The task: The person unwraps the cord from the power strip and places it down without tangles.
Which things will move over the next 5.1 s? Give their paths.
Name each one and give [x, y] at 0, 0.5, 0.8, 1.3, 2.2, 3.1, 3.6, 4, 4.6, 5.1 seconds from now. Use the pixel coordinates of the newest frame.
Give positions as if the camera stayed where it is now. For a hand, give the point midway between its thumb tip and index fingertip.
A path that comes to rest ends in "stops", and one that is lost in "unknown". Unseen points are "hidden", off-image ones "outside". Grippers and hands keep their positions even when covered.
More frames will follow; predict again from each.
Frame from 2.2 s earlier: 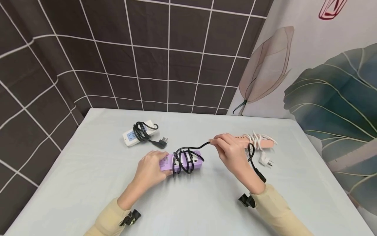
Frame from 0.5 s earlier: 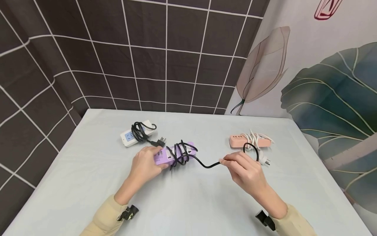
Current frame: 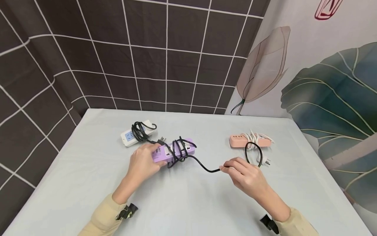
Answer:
purple power strip with black cord: [174, 151] [170, 149] [168, 147] [169, 147] [171, 148] [173, 148] [173, 150] [175, 152] [177, 157] [175, 160]
left hand: [165, 154] [161, 152] [159, 151] [161, 151] [162, 152] [164, 152] [164, 153] [165, 155] [167, 160] [165, 163]
right hand: [227, 168] [222, 168] [218, 169] [220, 167] [203, 172] [186, 167] [191, 164] [195, 159] [201, 151] [201, 147]

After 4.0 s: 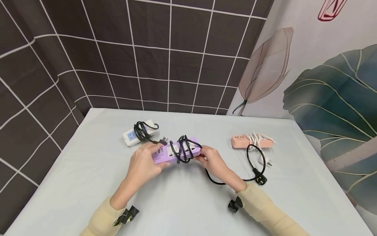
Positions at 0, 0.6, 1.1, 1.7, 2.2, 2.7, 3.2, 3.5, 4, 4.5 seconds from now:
purple power strip with black cord: [177, 151] [179, 157] [178, 160] [173, 159] [170, 156] [168, 154] [165, 150] [165, 149] [167, 149] [168, 149]
left hand: [168, 155] [169, 160] [168, 163] [164, 161] [161, 160] [159, 157] [157, 154] [156, 153] [158, 154] [160, 155]
right hand: [197, 159] [203, 152] [203, 147] [210, 145] [214, 151] [217, 158] [215, 165] [215, 168] [213, 169] [210, 168]

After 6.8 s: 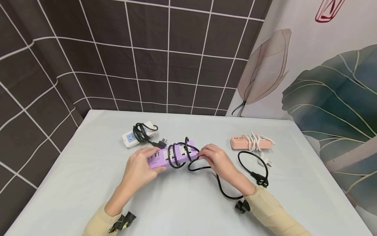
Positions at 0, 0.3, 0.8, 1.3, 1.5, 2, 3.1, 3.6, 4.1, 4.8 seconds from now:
purple power strip with black cord: [172, 155] [173, 156] [176, 161] [177, 164] [178, 164] [176, 163] [173, 160] [170, 155] [166, 151] [160, 149]
left hand: [164, 159] [164, 160] [166, 164] [168, 167] [168, 167] [167, 165] [164, 160] [162, 158] [158, 156] [152, 153]
right hand: [202, 157] [202, 154] [201, 151] [202, 149] [204, 147] [208, 146] [212, 152] [213, 157] [218, 162] [221, 166]

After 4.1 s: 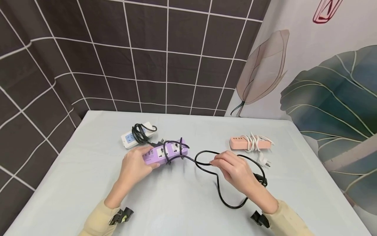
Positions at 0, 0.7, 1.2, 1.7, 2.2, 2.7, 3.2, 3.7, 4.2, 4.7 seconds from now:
purple power strip with black cord: [166, 152] [159, 149] [160, 148] [159, 148] [161, 148] [163, 149] [165, 151] [165, 151] [166, 155] [167, 158]
left hand: [157, 156] [151, 154] [152, 153] [151, 152] [152, 153] [154, 154] [157, 156] [156, 156] [158, 159] [159, 161]
right hand: [217, 163] [220, 166] [222, 165] [226, 164] [227, 167] [213, 152] [192, 157] [193, 156] [195, 151] [197, 148]

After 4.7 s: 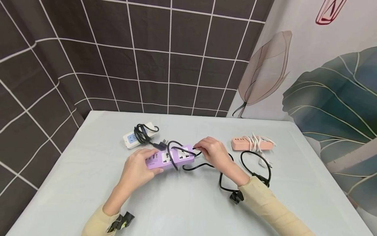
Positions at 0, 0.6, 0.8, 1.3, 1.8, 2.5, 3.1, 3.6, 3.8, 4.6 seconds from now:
purple power strip with black cord: [170, 158] [171, 160] [169, 160] [167, 157] [162, 151] [159, 145] [163, 148] [170, 161] [169, 165] [155, 166]
left hand: [162, 161] [161, 162] [161, 162] [158, 160] [154, 155] [151, 150] [155, 153] [161, 163] [161, 165] [146, 167]
right hand: [199, 148] [201, 145] [203, 146] [208, 150] [216, 157] [219, 153] [216, 150] [217, 144] [220, 142] [227, 147]

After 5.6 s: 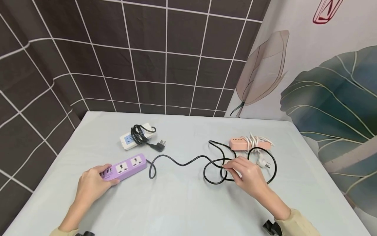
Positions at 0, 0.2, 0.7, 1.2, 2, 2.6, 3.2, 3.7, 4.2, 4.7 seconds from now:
purple power strip with black cord: [124, 168] [120, 168] [114, 168] [114, 168] [113, 168] [113, 168] [111, 164] stops
left hand: [115, 174] [111, 174] [104, 175] [103, 175] [104, 173] [104, 173] [102, 170] [101, 170] [103, 168] [105, 164]
right hand: [228, 168] [227, 171] [223, 185] [223, 189] [210, 182] [200, 185] [212, 201] [197, 192] [193, 186] [193, 177]

